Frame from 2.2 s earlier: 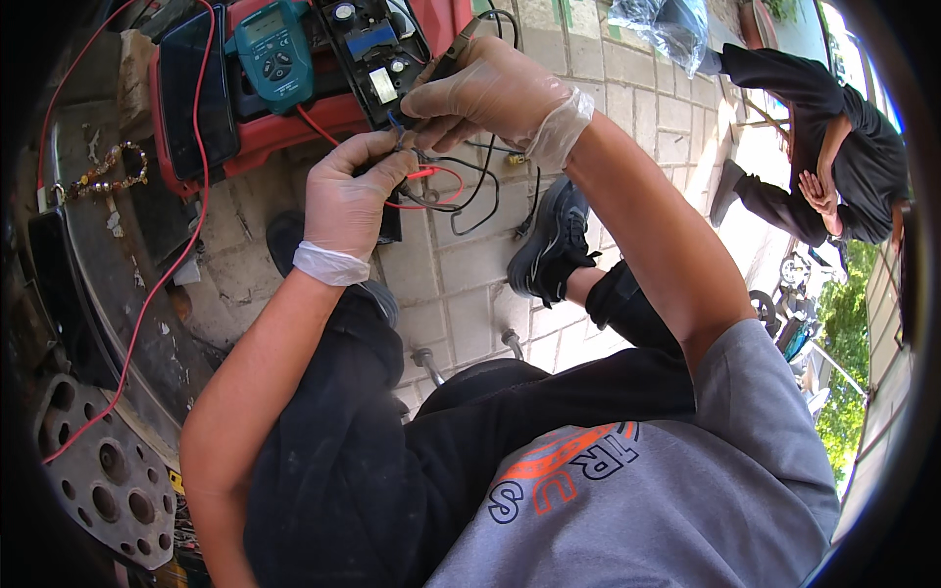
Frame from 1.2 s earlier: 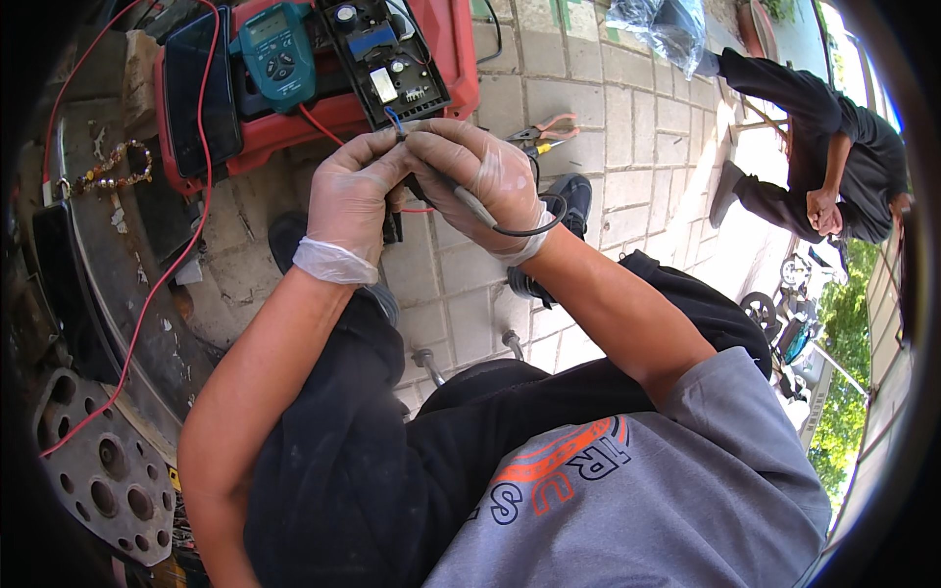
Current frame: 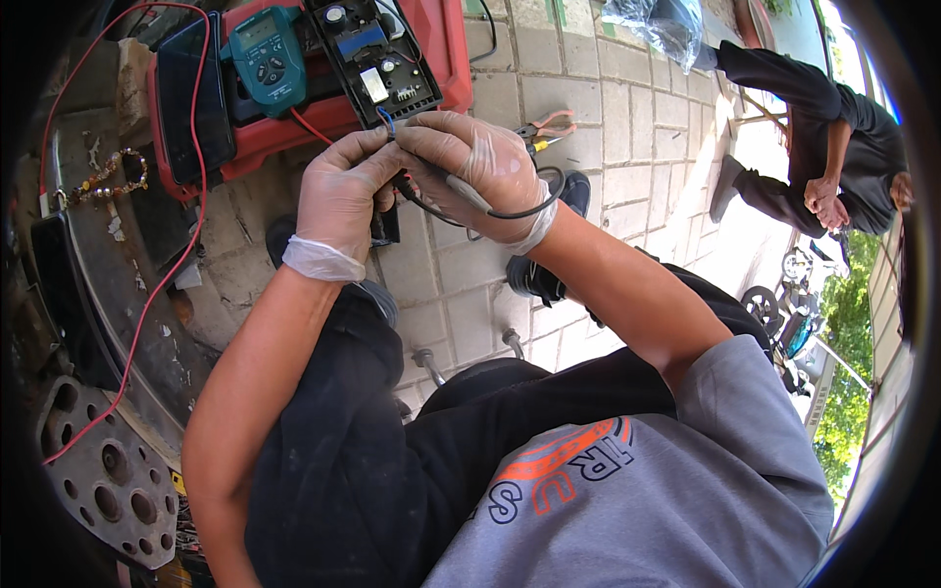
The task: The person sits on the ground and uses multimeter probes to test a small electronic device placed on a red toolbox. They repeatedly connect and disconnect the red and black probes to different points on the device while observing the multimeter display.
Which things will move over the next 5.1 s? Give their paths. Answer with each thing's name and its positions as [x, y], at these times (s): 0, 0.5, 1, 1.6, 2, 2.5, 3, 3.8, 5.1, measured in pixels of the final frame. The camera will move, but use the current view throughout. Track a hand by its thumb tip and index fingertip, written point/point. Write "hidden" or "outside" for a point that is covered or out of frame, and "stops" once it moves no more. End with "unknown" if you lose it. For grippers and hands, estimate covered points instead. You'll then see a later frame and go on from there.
black multimeter probe: [450, 181] [467, 148] [454, 142] [446, 100] [445, 94] [420, 98] [395, 76] [367, 61] [389, 69]
red multimeter probe: [413, 173] [413, 173] [413, 173] [413, 173] [413, 173] [413, 173] [413, 173] [422, 217] [461, 168]
black charger cable with plug and blue wire end: [401, 182] [402, 183] [401, 185] [367, 174] [386, 164] [385, 159] [392, 152] [395, 145] [387, 179]
left hand: [398, 144]/[399, 135] [393, 151]/[395, 136] [399, 152]/[396, 137] [402, 156]/[377, 107] [414, 141]/[408, 126] [414, 130]/[405, 114] [396, 111]/[398, 109] [378, 105]/[391, 106] [395, 103]/[399, 97]
right hand: [409, 165]/[399, 136] [416, 149]/[414, 126] [406, 148]/[406, 126] [402, 130]/[408, 115] [396, 137]/[411, 113] [390, 130]/[402, 116] [426, 113]/[428, 102] [410, 236]/[411, 241] [508, 137]/[459, 169]

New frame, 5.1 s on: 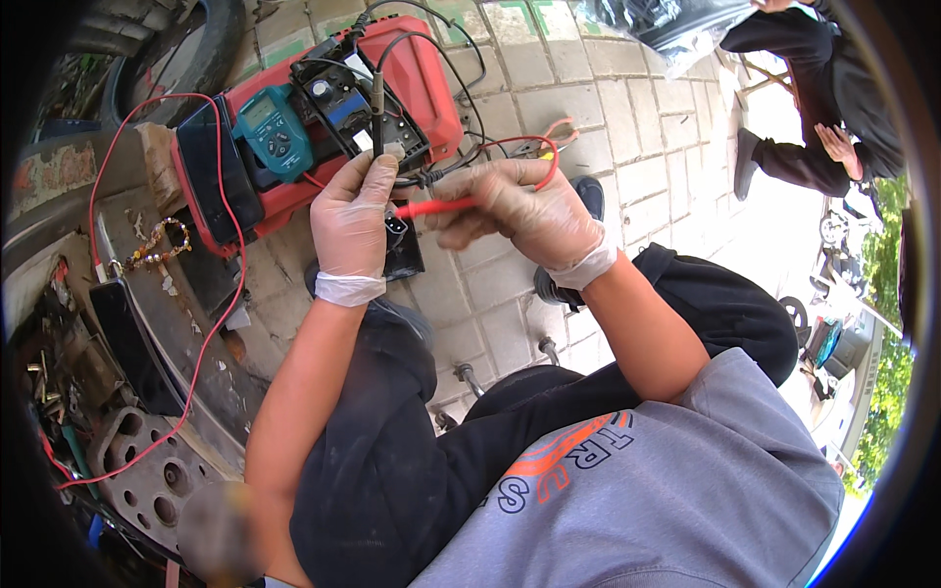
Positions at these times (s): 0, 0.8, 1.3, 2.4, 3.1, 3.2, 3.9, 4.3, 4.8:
black multimeter probe: [378, 125] [387, 125] [390, 125] [380, 123] [383, 124] [384, 124] [386, 122] [381, 122] [400, 137]
red multimeter probe: [448, 206] [472, 217] [471, 226] [458, 236] [462, 208] [462, 203] [459, 204] [462, 201] [482, 148]
left hand: [388, 155]/[393, 146] [391, 157]/[395, 149] [392, 158]/[396, 150] [387, 159]/[394, 151] [393, 160]/[395, 153] [391, 159]/[395, 152] [393, 158]/[395, 151] [390, 159]/[393, 152] [401, 169]/[398, 154]
right hand: [480, 173]/[449, 206] [428, 237]/[422, 222] [430, 241]/[423, 225] [413, 239]/[410, 223] [419, 219]/[413, 211] [418, 216]/[413, 211] [419, 217]/[416, 217] [418, 213]/[415, 210] [429, 139]/[419, 134]

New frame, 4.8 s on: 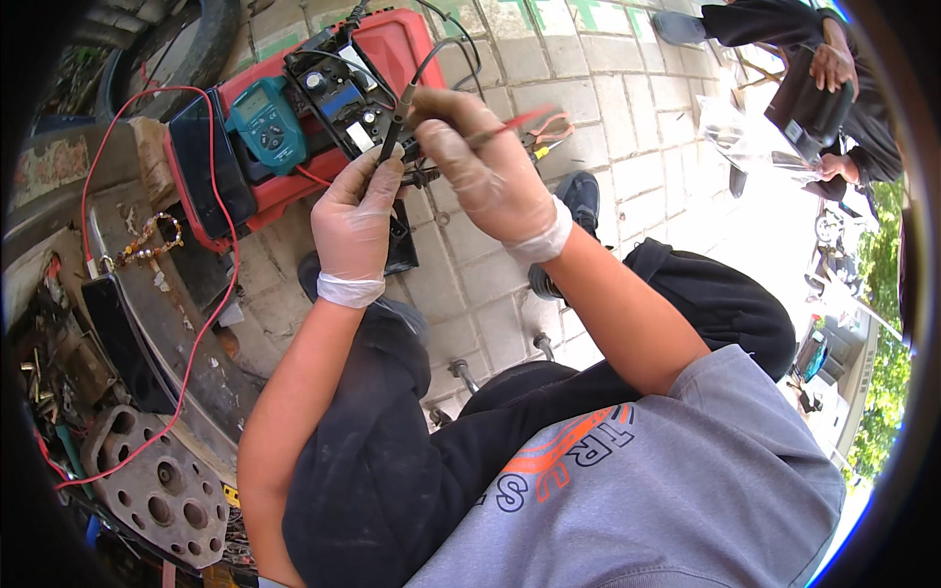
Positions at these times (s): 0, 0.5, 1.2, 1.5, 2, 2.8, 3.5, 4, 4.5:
black multimeter probe: [394, 129] [422, 122] [455, 99] [459, 116] [446, 139] [434, 134] [432, 159] [427, 152] [423, 151]
red multimeter probe: [478, 140] [456, 133] [474, 123] [480, 138] [442, 150] [442, 139] [452, 165] [444, 157] [443, 177]
black charger cable with plug and blue wire end: [393, 210] [367, 197] [350, 193] [350, 189] [348, 184] [348, 179] [355, 167] stops
left hand: [396, 162]/[393, 147] [395, 178]/[371, 163] [375, 178]/[364, 161] [374, 171]/[365, 158] [371, 165]/[359, 158] [371, 159]/[360, 149] [380, 157]/[356, 155] stops
right hand: [424, 130]/[414, 125] [413, 126]/[406, 122] [435, 108]/[428, 100] [435, 128]/[437, 114] [424, 167]/[424, 138] [418, 147]/[419, 129] [420, 181]/[429, 169] [404, 167]/[405, 169] [399, 171]/[402, 182]

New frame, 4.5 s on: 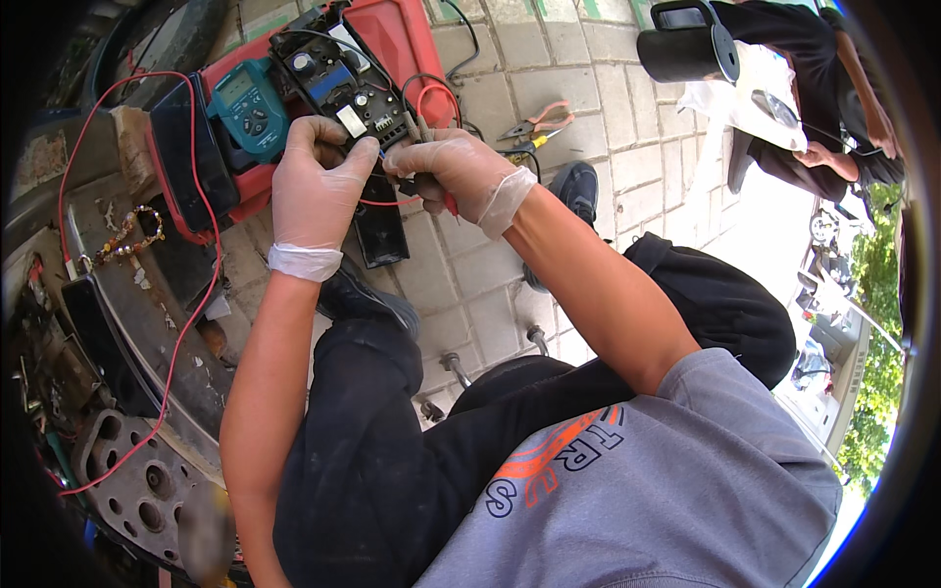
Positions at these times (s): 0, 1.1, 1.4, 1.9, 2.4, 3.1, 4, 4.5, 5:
black multimeter probe: [416, 137] [419, 132] [442, 128] [458, 128] [445, 138] [432, 150] [432, 139] [407, 118] [406, 114]
red multimeter probe: [437, 165] [441, 165] [456, 165] [483, 136] [463, 151] [438, 164] [437, 151] [411, 125] [410, 123]
black charger cable with plug and blue wire end: [338, 153] [341, 150] [340, 152] [337, 149] [338, 149] [341, 144] [381, 168] [382, 163] [374, 185]
left hand: [369, 144]/[340, 141] [376, 139]/[336, 143] [377, 138]/[336, 142] [376, 137]/[336, 141] [380, 135]/[337, 138] [381, 133]/[340, 135] [411, 162]/[397, 141] [407, 150]/[393, 129] [403, 167]/[384, 128]
right hand: [390, 159]/[393, 170] [396, 153]/[399, 164] [418, 134]/[414, 153] [418, 148]/[409, 123] [412, 158]/[406, 135] [405, 160]/[397, 145] [405, 154]/[396, 137] [390, 140]/[391, 124] [390, 138]/[392, 120]

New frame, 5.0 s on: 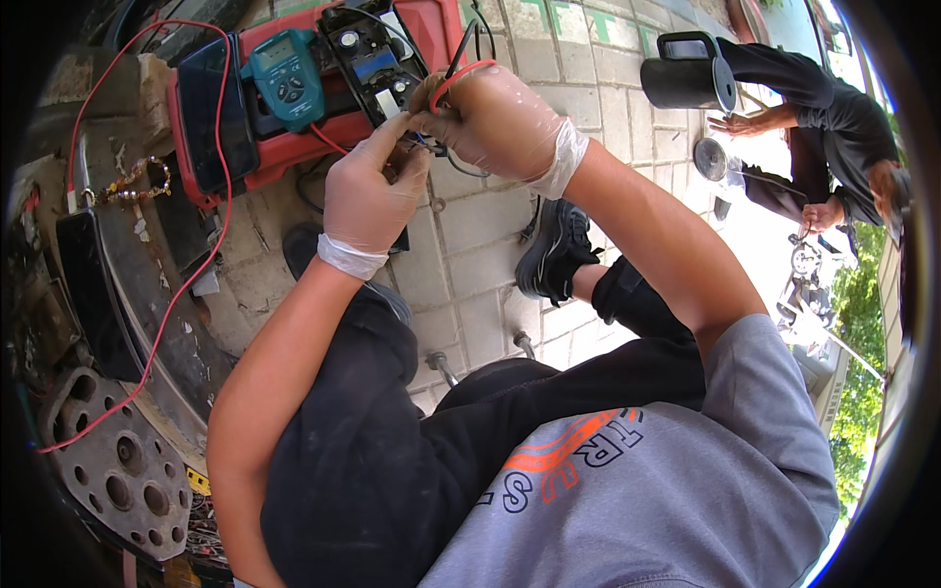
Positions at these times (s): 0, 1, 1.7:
black multimeter probe: [437, 103] [421, 99] [480, 180]
red multimeter probe: [440, 112] [418, 99] [471, 188]
right hand: [419, 123]/[422, 106] [407, 117]/[419, 102] [446, 166]/[433, 145]

